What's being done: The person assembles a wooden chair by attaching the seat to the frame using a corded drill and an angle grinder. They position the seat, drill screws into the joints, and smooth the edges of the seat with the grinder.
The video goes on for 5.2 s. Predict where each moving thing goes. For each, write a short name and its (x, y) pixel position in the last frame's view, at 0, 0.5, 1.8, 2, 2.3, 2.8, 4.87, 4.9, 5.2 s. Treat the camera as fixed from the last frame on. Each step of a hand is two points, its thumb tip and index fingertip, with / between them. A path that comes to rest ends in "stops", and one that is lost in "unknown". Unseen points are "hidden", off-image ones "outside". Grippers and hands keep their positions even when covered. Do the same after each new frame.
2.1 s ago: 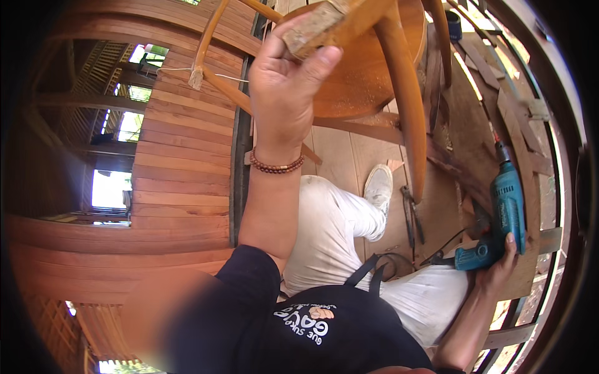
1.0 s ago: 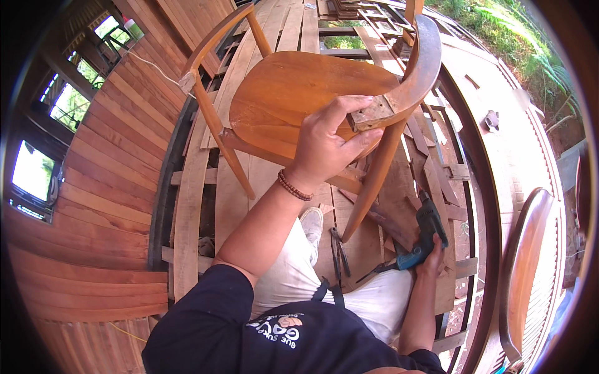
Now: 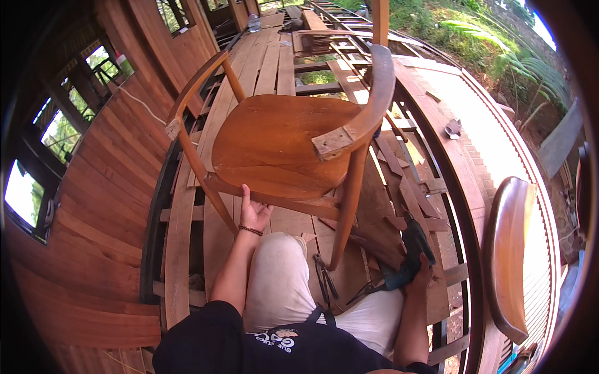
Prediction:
wooden chair frame with seat: (285, 150) (285, 152) (301, 107) (303, 100) (303, 90) (303, 90) (298, 100) stops
teal corded drill: (414, 248) (423, 250) (401, 244) (401, 243) (398, 246) (401, 245) (393, 256) (393, 255) (399, 247)
left hand: (243, 185)/(261, 181) (242, 187)/(256, 180) (264, 103)/(268, 104) (269, 96)/(272, 96) (273, 86)/(275, 88) (275, 86)/(276, 88) (270, 101)/(273, 102) stops
right hand: (422, 255)/(420, 253) (434, 259)/(423, 254) (409, 243)/(407, 243) (407, 244)/(406, 243) (405, 246)/(404, 246) (409, 248)/(405, 247) (397, 259)/(395, 258) (397, 259)/(395, 258) (400, 251)/(401, 248)

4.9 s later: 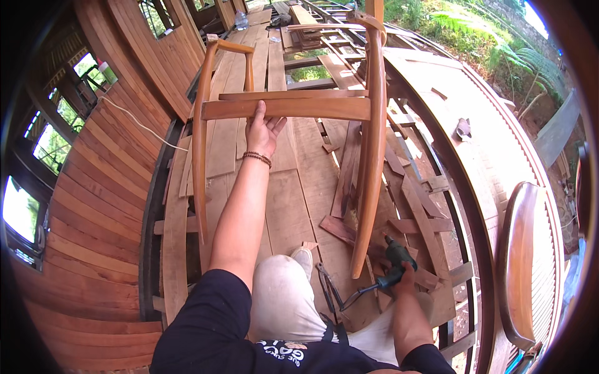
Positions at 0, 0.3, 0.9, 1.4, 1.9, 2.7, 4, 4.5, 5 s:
wooden chair frame with seat: (292, 98) (293, 101) (288, 109) (289, 118) (283, 123) (297, 124) stops
teal corded drill: (397, 258) (403, 251) (438, 226) (415, 162) (372, 146) (371, 150) (378, 149) (375, 144) (372, 140)
left hand: (261, 103)/(265, 103) (261, 106)/(266, 107) (255, 121)/(262, 122) (251, 139)/(262, 137) (246, 149)/(263, 147) (346, 12)/(367, 15) (356, 26)/(376, 30) stops
right hand: (401, 263)/(399, 261) (404, 255)/(405, 251) (425, 279)/(422, 239) (407, 200)/(445, 175) (383, 185)/(400, 156) (381, 189)/(397, 161) (379, 190)/(402, 160) (379, 184)/(399, 155) (380, 180)/(395, 150)

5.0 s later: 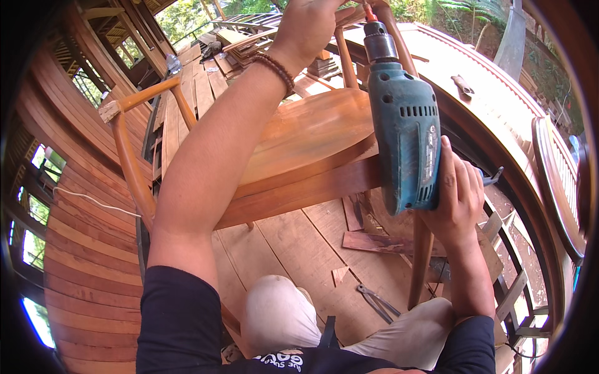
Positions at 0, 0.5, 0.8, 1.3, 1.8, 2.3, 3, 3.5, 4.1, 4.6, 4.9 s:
teal corded drill: (405, 131) (403, 128) (403, 125) (402, 123) (404, 122) (404, 122) (401, 121) stops
right hand: (425, 178)/(447, 136) (429, 173)/(445, 133) (432, 172)/(444, 130) (429, 175)/(441, 134) (422, 177)/(440, 154) (422, 176)/(440, 153) (424, 174)/(439, 148) (429, 167)/(439, 148) (430, 165)/(439, 153) stops

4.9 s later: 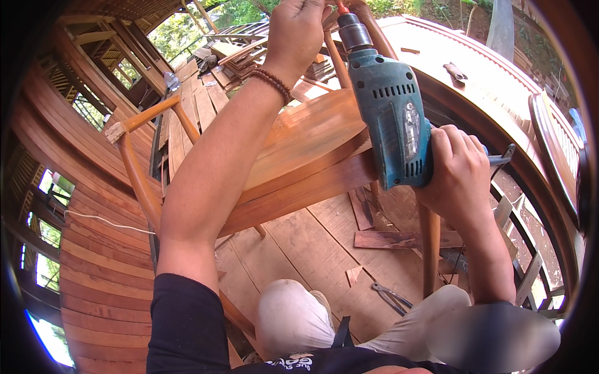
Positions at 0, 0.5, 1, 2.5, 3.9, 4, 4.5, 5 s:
wooden chair frame with seat: (299, 141) (300, 140) (301, 140) (289, 151) (273, 148) (273, 149) (281, 142) (297, 134)
teal corded drill: (391, 114) (392, 114) (392, 116) (460, 116) (523, 164) (523, 164) (521, 162) (490, 147)
left hand: outside outside outside outside outside outside (315, 1)/outside (326, 0)/outside
right hand: (429, 158)/(437, 144) (429, 159)/(438, 143) (428, 161)/(437, 146) (464, 172)/(487, 134) (504, 170)/(525, 157) (505, 165)/(524, 157) (501, 174)/(518, 159) (464, 186)/(493, 156)

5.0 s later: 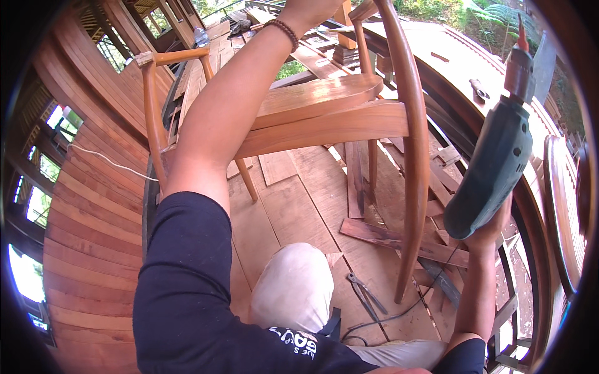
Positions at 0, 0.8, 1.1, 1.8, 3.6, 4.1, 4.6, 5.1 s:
teal corded drill: (492, 164) (450, 143) (486, 175) (406, 161) (405, 132) (404, 129) (401, 122) (397, 118)
right hand: (457, 195)/(493, 173) (441, 188)/(439, 157) (480, 236)/(480, 192) (394, 210)/(376, 183) (389, 176)/(374, 148) (384, 173)/(371, 144) (378, 162)/(374, 137) (370, 154)/(370, 131)

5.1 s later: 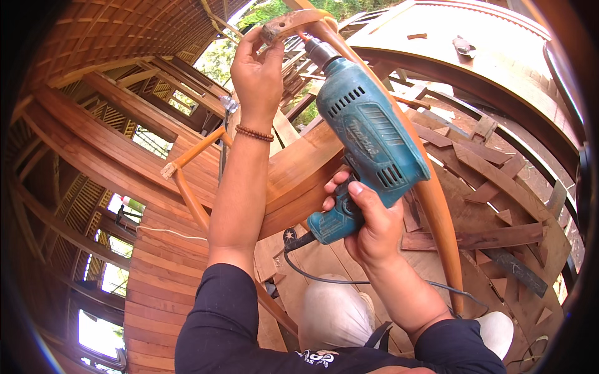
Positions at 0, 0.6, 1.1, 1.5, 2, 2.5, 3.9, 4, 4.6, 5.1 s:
wooden chair frame with seat: (299, 163) (300, 162) (299, 162) (300, 161) (300, 163) (302, 162) (301, 163) (301, 164) (302, 162) (315, 159)
teal corded drill: (371, 137) (366, 135) (364, 135) (364, 133) (363, 134) (364, 134) (363, 133) (362, 133) (365, 133) (449, 157)
left hand: (280, 40)/(269, 28) (278, 41)/(271, 28) (276, 43)/(269, 28) (276, 43)/(269, 28) (275, 44)/(269, 28) (274, 46)/(268, 28) (273, 45)/(269, 28) (273, 46)/(269, 28) (284, 41)/(271, 29) (297, 41)/(274, 31)
right hand: (354, 183)/(353, 160) (348, 179)/(346, 159) (346, 177)/(344, 158) (343, 176)/(343, 156) (344, 175)/(342, 157) (345, 173)/(342, 157) (345, 172)/(342, 156) (345, 171)/(342, 155) (349, 176)/(344, 154) (435, 222)/(437, 178)

